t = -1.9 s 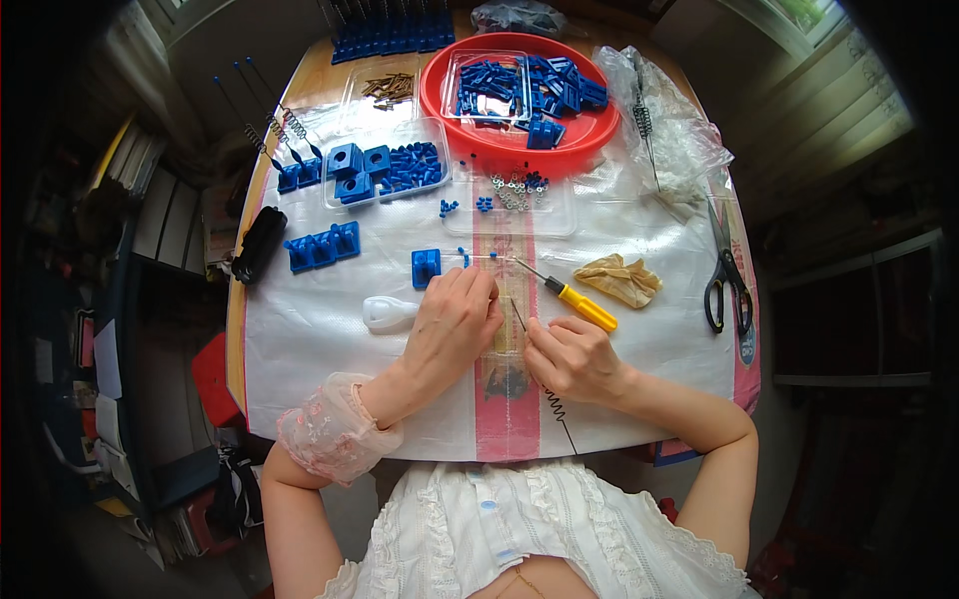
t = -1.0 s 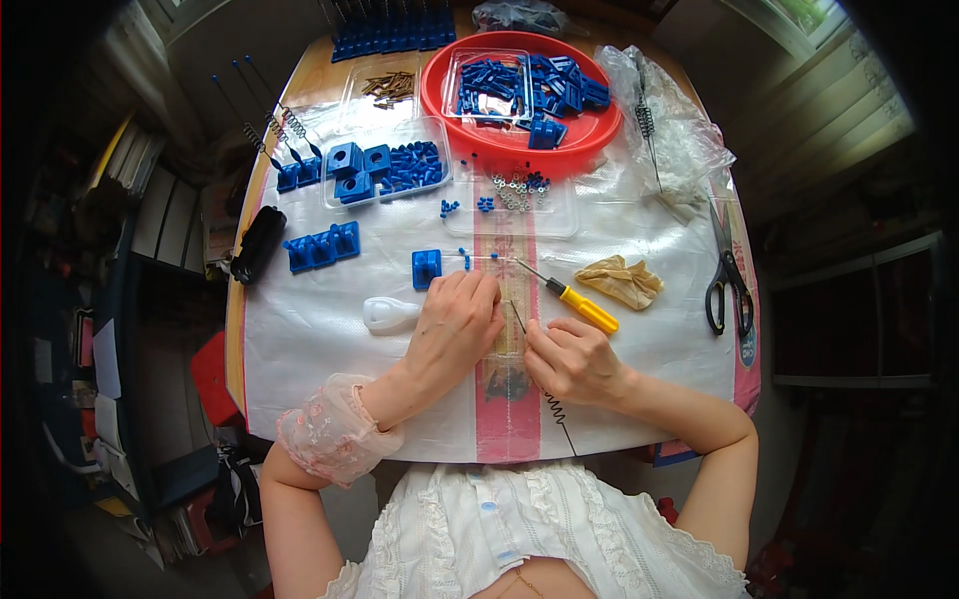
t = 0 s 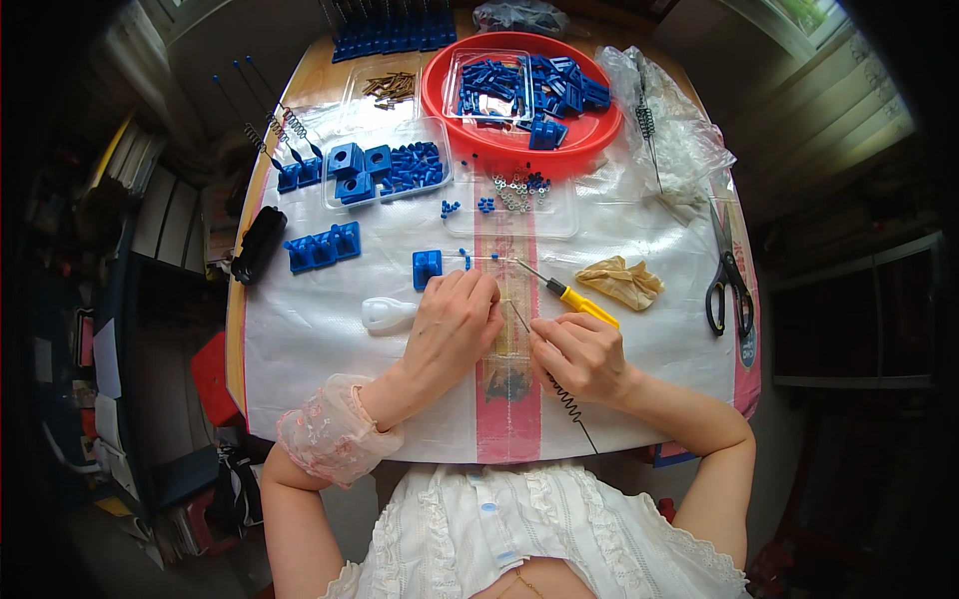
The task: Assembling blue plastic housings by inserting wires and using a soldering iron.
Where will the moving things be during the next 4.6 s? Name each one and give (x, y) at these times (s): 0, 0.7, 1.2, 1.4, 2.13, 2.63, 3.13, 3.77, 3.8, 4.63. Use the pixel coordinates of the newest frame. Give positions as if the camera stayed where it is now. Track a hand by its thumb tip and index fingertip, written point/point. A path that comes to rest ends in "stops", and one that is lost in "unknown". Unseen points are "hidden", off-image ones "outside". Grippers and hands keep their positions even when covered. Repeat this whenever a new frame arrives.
black coiled antenna wire: (565, 395) (573, 379) (574, 378) (574, 378) (620, 342) (726, 280) (726, 288) (726, 293) (726, 293) (726, 334)
small translucent white glue bottle: (385, 314) (429, 299) (440, 301) (460, 294) (467, 289) stops
left hand: (491, 306)/(490, 299) (469, 281)/(464, 278) (439, 253)/(438, 250) (447, 254)/(448, 249) (498, 281)/(476, 218) (515, 365)/(510, 350) (607, 272)/(606, 259) (620, 260)/(617, 260) (620, 261)/(618, 260) (626, 261)/(619, 252)
right hand: (542, 348)/(540, 340) (547, 333)/(550, 324) (547, 337)/(549, 323) (548, 336)/(550, 322) (563, 304)/(568, 306) (659, 256)/(656, 266) (674, 279)/(675, 284) (668, 272)/(666, 278) (668, 272)/(667, 278) (671, 294)/(672, 288)

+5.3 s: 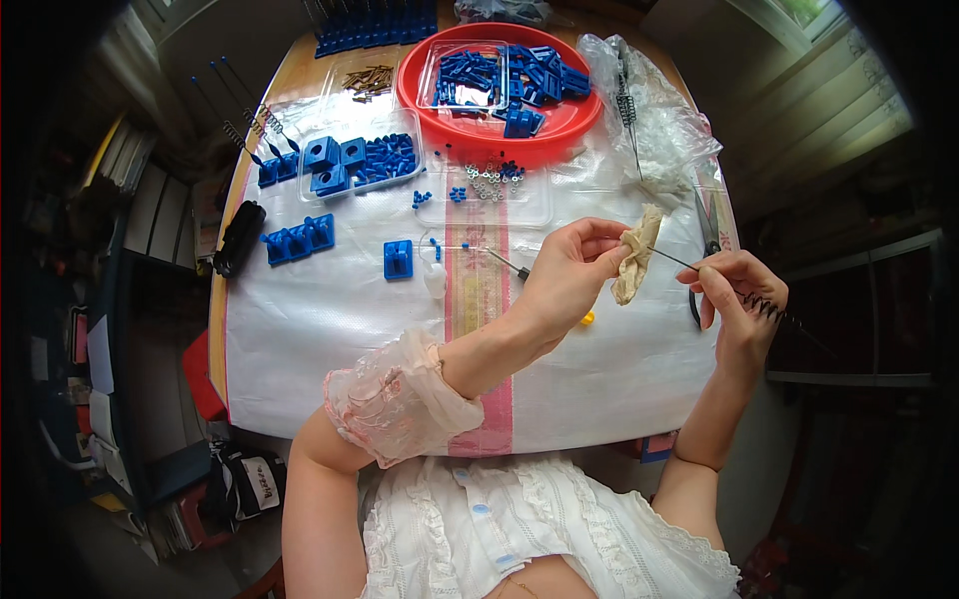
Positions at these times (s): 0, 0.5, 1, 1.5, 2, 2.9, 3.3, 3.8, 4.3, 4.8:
black coiled antenna wire: (752, 302) (721, 334) (695, 352) (724, 285) (716, 313) (726, 285) (754, 290) (734, 294) (608, 365) (456, 377)
crumpled beige tissue: (635, 255) (613, 270) (597, 268) (599, 266) (593, 270) (601, 272) (668, 260) (623, 290) stops
left hand: (628, 247)/(629, 236) (610, 261)/(612, 261) (591, 262)/(601, 267) (590, 260)/(602, 260) (590, 271)/(591, 262) (598, 268)/(604, 265) (642, 283)/(642, 276) (547, 372)/(575, 352) (539, 414)/(547, 364) (460, 391)/(453, 355)
right hand: (704, 271)/(699, 275) (659, 287)/(659, 284) (644, 298)/(649, 298) (665, 267)/(660, 271) (644, 281)/(643, 287) (671, 262)/(668, 273) (715, 248)/(708, 255) (686, 250)/(684, 256) (551, 374)/(564, 371) (546, 340)/(548, 292)

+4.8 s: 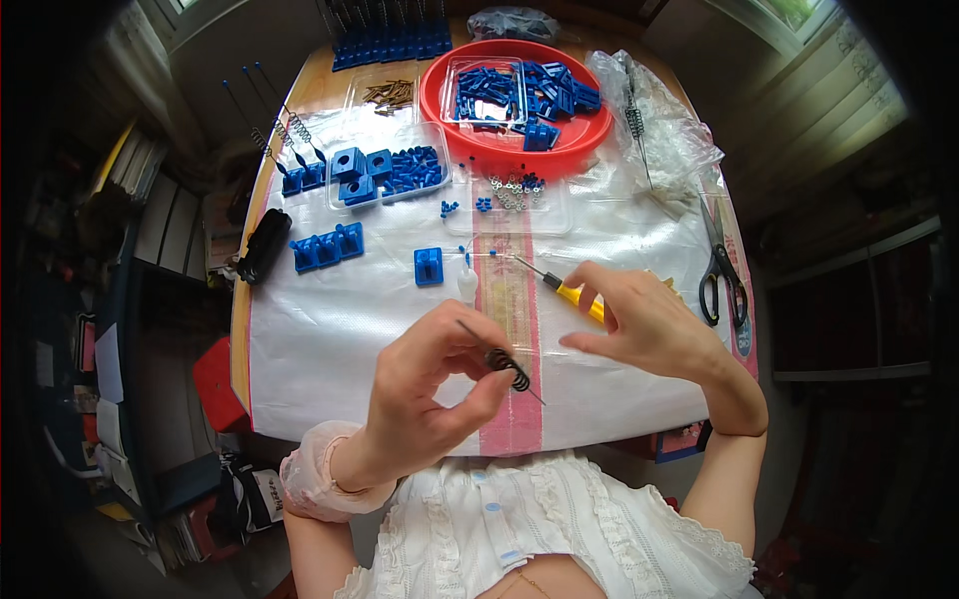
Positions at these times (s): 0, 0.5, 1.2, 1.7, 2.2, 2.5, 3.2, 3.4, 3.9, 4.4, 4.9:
black coiled antenna wire: (506, 367) (344, 362) (324, 223) (356, 178) (423, 218) (407, 227) (416, 235) (417, 235) (414, 237) stops
small translucent white glue bottle: (468, 285) (468, 285) (468, 285) (486, 281) (643, 243) (646, 235) (648, 235) (652, 235) (654, 238) (652, 241) (664, 245)
yellow-handled screwdriver: (572, 295) (647, 249) (630, 190) stops
left hand: (509, 381)/(505, 345) (318, 361)/(325, 335) (302, 212)/(309, 206) (333, 161)/(340, 161) (419, 208)/(426, 202) (397, 218)/(404, 211) (406, 229)/(412, 223) stops
right hand: (577, 337)/(577, 294) (644, 249)/(650, 228) (513, 292)/(483, 249) (489, 298)/(487, 271) (633, 253)/(641, 247) (656, 238)/(638, 221) (664, 238)/(650, 211) (666, 236)/(654, 212) (668, 235)/(661, 215) (664, 240)/(658, 218) (672, 251)/(672, 222)

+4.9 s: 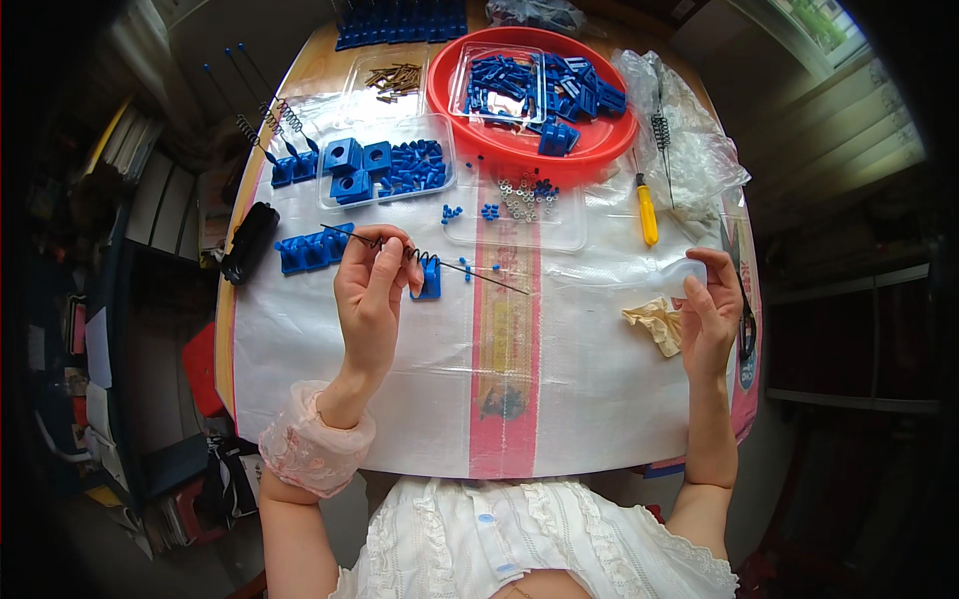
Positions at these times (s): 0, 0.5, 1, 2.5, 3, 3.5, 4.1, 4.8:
small translucent white glue bottle: (683, 277) (692, 288) (694, 296) (686, 288) stops
right hand: (689, 281)/(692, 249) (693, 296)/(700, 263) (694, 306)/(705, 270) (689, 293)/(696, 261) stops

